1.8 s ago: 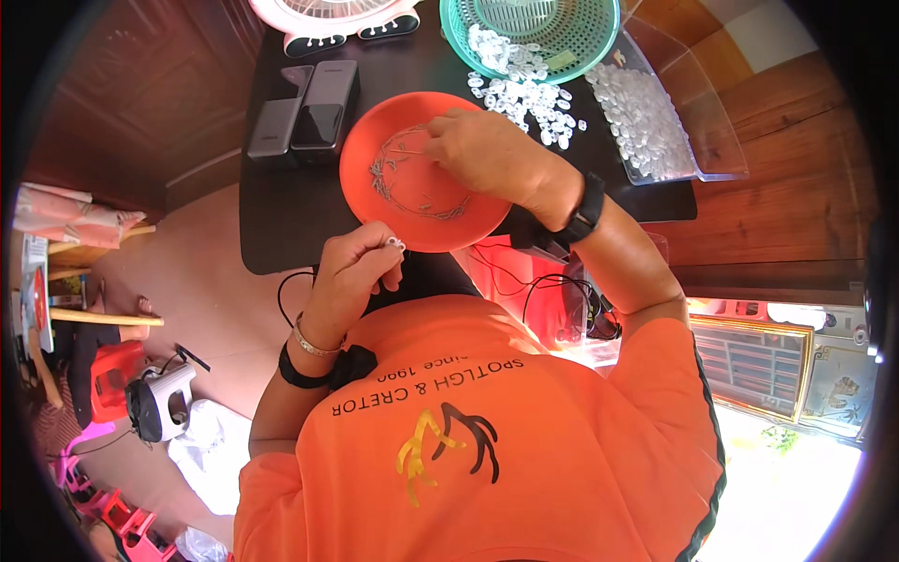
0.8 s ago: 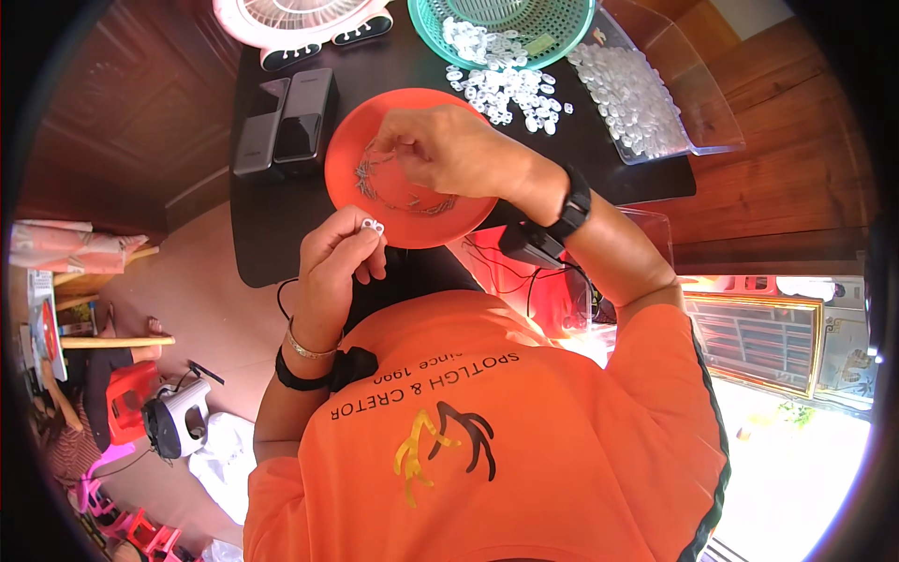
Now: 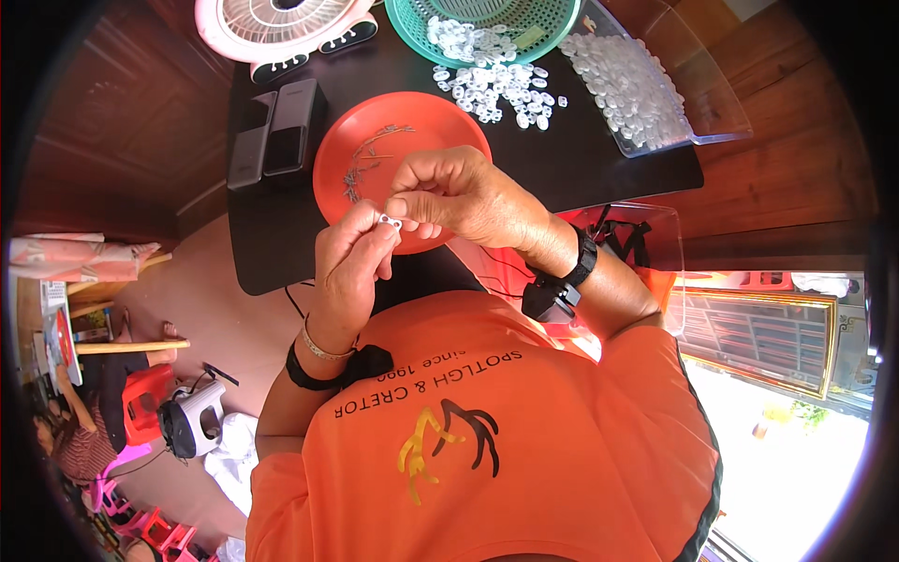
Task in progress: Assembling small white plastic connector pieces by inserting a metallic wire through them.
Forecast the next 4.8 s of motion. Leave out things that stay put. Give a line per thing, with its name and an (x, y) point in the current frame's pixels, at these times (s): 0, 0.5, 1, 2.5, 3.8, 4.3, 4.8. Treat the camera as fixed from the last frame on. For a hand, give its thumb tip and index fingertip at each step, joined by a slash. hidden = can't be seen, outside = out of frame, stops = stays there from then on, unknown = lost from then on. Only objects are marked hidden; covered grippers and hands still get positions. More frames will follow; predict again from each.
small white two-hole plastic insert: (391, 222) (383, 227) (376, 231) (368, 217) (377, 217) stops
left hand: (385, 223)/(399, 235) (384, 225)/(389, 246) (370, 228)/(377, 251) (357, 218)/(380, 232) (366, 216)/(376, 236) stops
right hand: (390, 208)/(395, 213) (397, 209)/(403, 209) (548, 93)/(549, 85) (396, 204)/(371, 182) (400, 191)/(381, 179) (395, 204)/(380, 191) (389, 213)/(382, 206)

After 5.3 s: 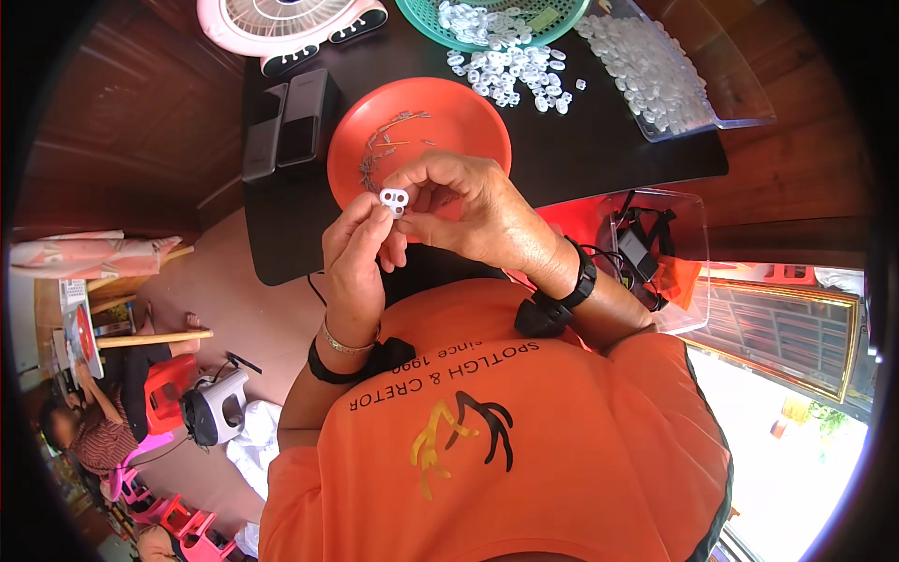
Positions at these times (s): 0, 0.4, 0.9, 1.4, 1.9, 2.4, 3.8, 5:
white oval plastic connector shell: (393, 198) (393, 206) (403, 215) (393, 228) (407, 221) (415, 215) hidden hidden
left hand: (378, 205)/(403, 211) (380, 203)/(402, 214) (377, 211)/(406, 222) (369, 220)/(400, 232) (381, 217)/(393, 247) (382, 210)/(407, 232) (396, 212)/(421, 227) (402, 240)/(408, 253)
right hand: (401, 228)/(399, 198) (400, 238)/(390, 197) (400, 237)/(392, 204) (393, 246)/(389, 220) (397, 246)/(401, 215) (419, 221)/(423, 195) (543, 90)/(539, 81) (419, 259)/(405, 234)

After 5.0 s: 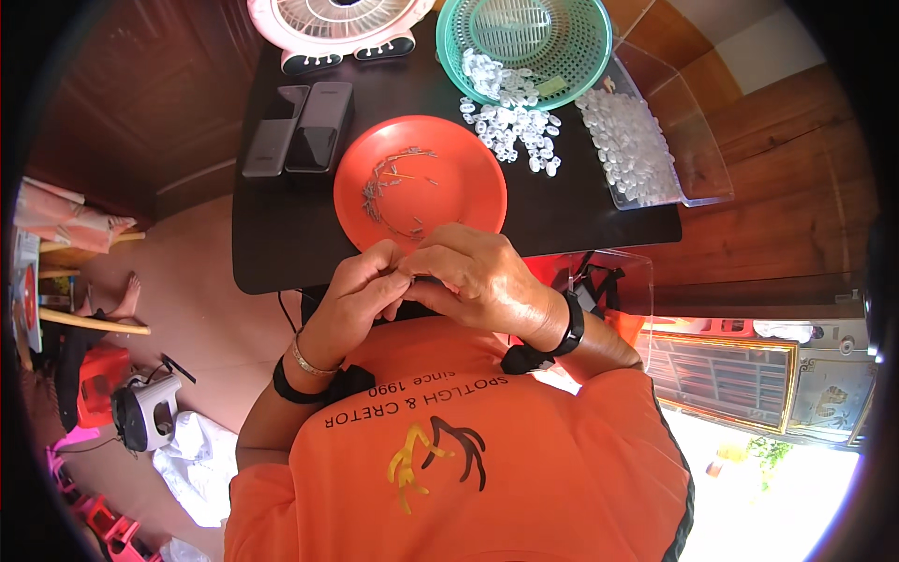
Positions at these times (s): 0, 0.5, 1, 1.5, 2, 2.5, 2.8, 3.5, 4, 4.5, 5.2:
small white two-hole plastic insert: hidden (380, 248) (382, 237) (403, 238) (395, 238) (405, 242) (401, 246) (402, 254) (408, 256) (436, 253) (398, 249)
thin metal wire spring: hidden hidden (420, 175) (413, 232) (411, 234) (409, 236) (407, 237) (410, 246) (415, 246) (441, 244) (425, 232)
white oval plastic connector shell: hidden hidden hidden hidden hidden hidden hidden hidden (531, 157) (467, 211) (419, 249)
left hand: (404, 271)/(404, 284) (376, 248)/(379, 262) (377, 233)/(382, 253) (398, 234)/(401, 251) (398, 238)/(399, 257) (400, 237)/(403, 261) (399, 244)/(399, 264) (397, 254)/(395, 271) (403, 254)/(402, 271) (430, 247)/(440, 260) (388, 244)/(399, 258)
right hand: (416, 290)/(412, 265) (438, 181)/(439, 171) (434, 181)/(431, 172) (422, 221)/(421, 229) (405, 233)/(411, 238) (412, 226)/(410, 237) (418, 228)/(411, 234) (530, 161)/(535, 155) (535, 160)/(531, 151) (481, 207)/(467, 192) (430, 257)/(417, 244)

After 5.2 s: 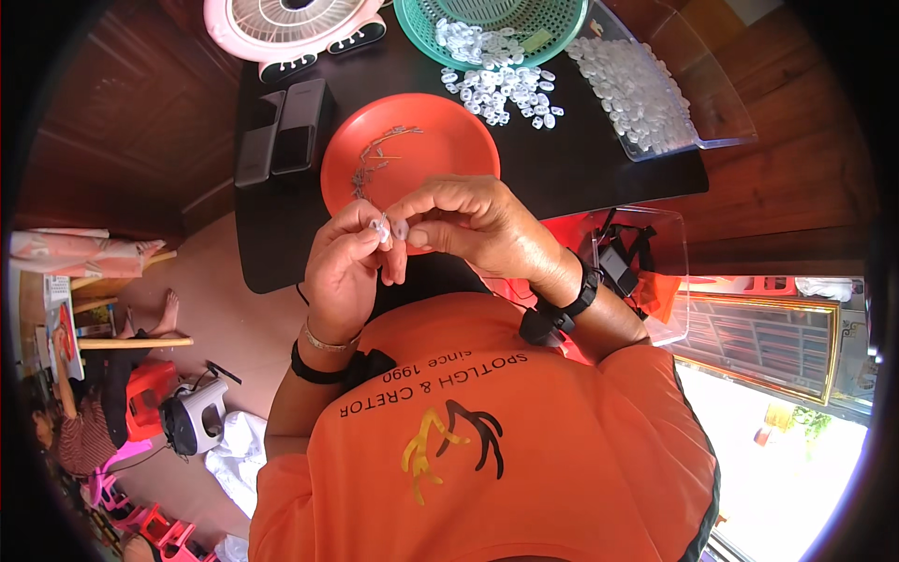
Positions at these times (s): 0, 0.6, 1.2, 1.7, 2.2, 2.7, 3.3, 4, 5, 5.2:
small white two-hole plastic insert: (381, 232) (390, 215) (398, 225) (402, 225) (403, 228) (403, 232) hidden hidden hidden hidden
white oval plastic connector shell: (400, 229) (421, 185) (410, 201) (401, 215) (406, 222) (403, 226) hidden hidden hidden hidden
left hand: (369, 229)/(384, 241) (384, 215)/(386, 235) (391, 224)/(389, 245) (393, 224)/(394, 246) (391, 219)/(408, 234) (382, 214)/(401, 229) (391, 217)/(398, 251) (165, 261)/(166, 253) (222, 235)/(229, 230) (226, 236)/(235, 231)
right hand: (414, 235)/(397, 225) (428, 180)/(424, 177) (420, 201)/(415, 193) (414, 216)/(409, 211) (410, 242)/(403, 213) (399, 248)/(395, 208) (409, 253)/(411, 230) (607, 165)/(613, 151) (462, 107)/(444, 97) (459, 116)/(441, 111)

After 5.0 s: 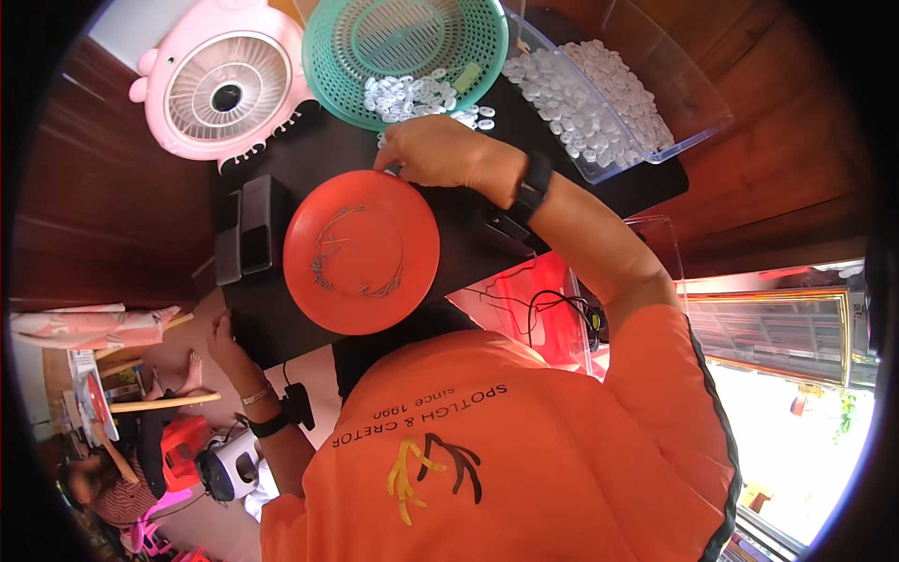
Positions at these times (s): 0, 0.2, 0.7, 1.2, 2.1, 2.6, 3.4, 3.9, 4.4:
small white two-hole plastic insert: hidden hidden hidden (337, 262) (326, 306) (322, 326) (301, 315) stops
left hand: (221, 316)/(227, 310) (224, 317)/(232, 311) (214, 324)/(214, 316) (327, 287)/(342, 286) (322, 322)/(345, 333) (315, 329)/(324, 338) (297, 318)/(306, 326) stops
right hand: (403, 169)/(385, 162) (404, 177)/(388, 174) (426, 167)/(419, 157) (339, 247)/(330, 235) (344, 332)/(337, 327) (348, 302)/(330, 293) (375, 249)/(376, 241) (380, 246)/(384, 243) (384, 237)/(383, 228)

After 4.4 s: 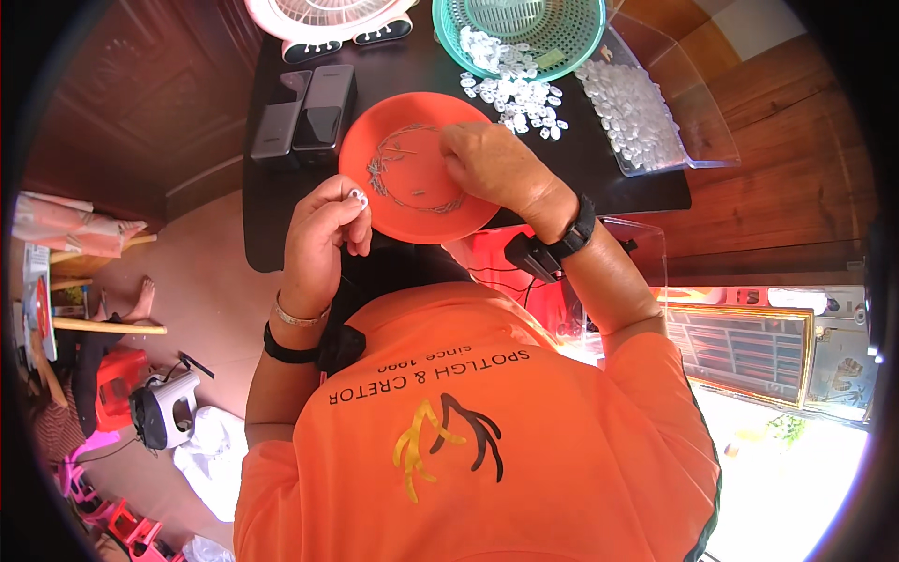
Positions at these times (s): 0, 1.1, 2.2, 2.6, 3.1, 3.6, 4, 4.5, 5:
small white two-hole plastic insert: (360, 197) hidden (418, 189) (405, 196) (410, 204) (413, 208) (414, 212) (416, 216) (407, 218)
thin metal wire spring: hidden hidden hidden (414, 189) (417, 197) (418, 203) (419, 206) (417, 209) (415, 213)
right hand: (451, 160)/(452, 152) (461, 148)/(453, 142) (444, 188)/(443, 187) (431, 185)/(428, 195) (429, 198)/(425, 203) (431, 201)/(431, 206) (433, 204)/(433, 210) (431, 209)/(439, 212) (487, 146)/(488, 144)

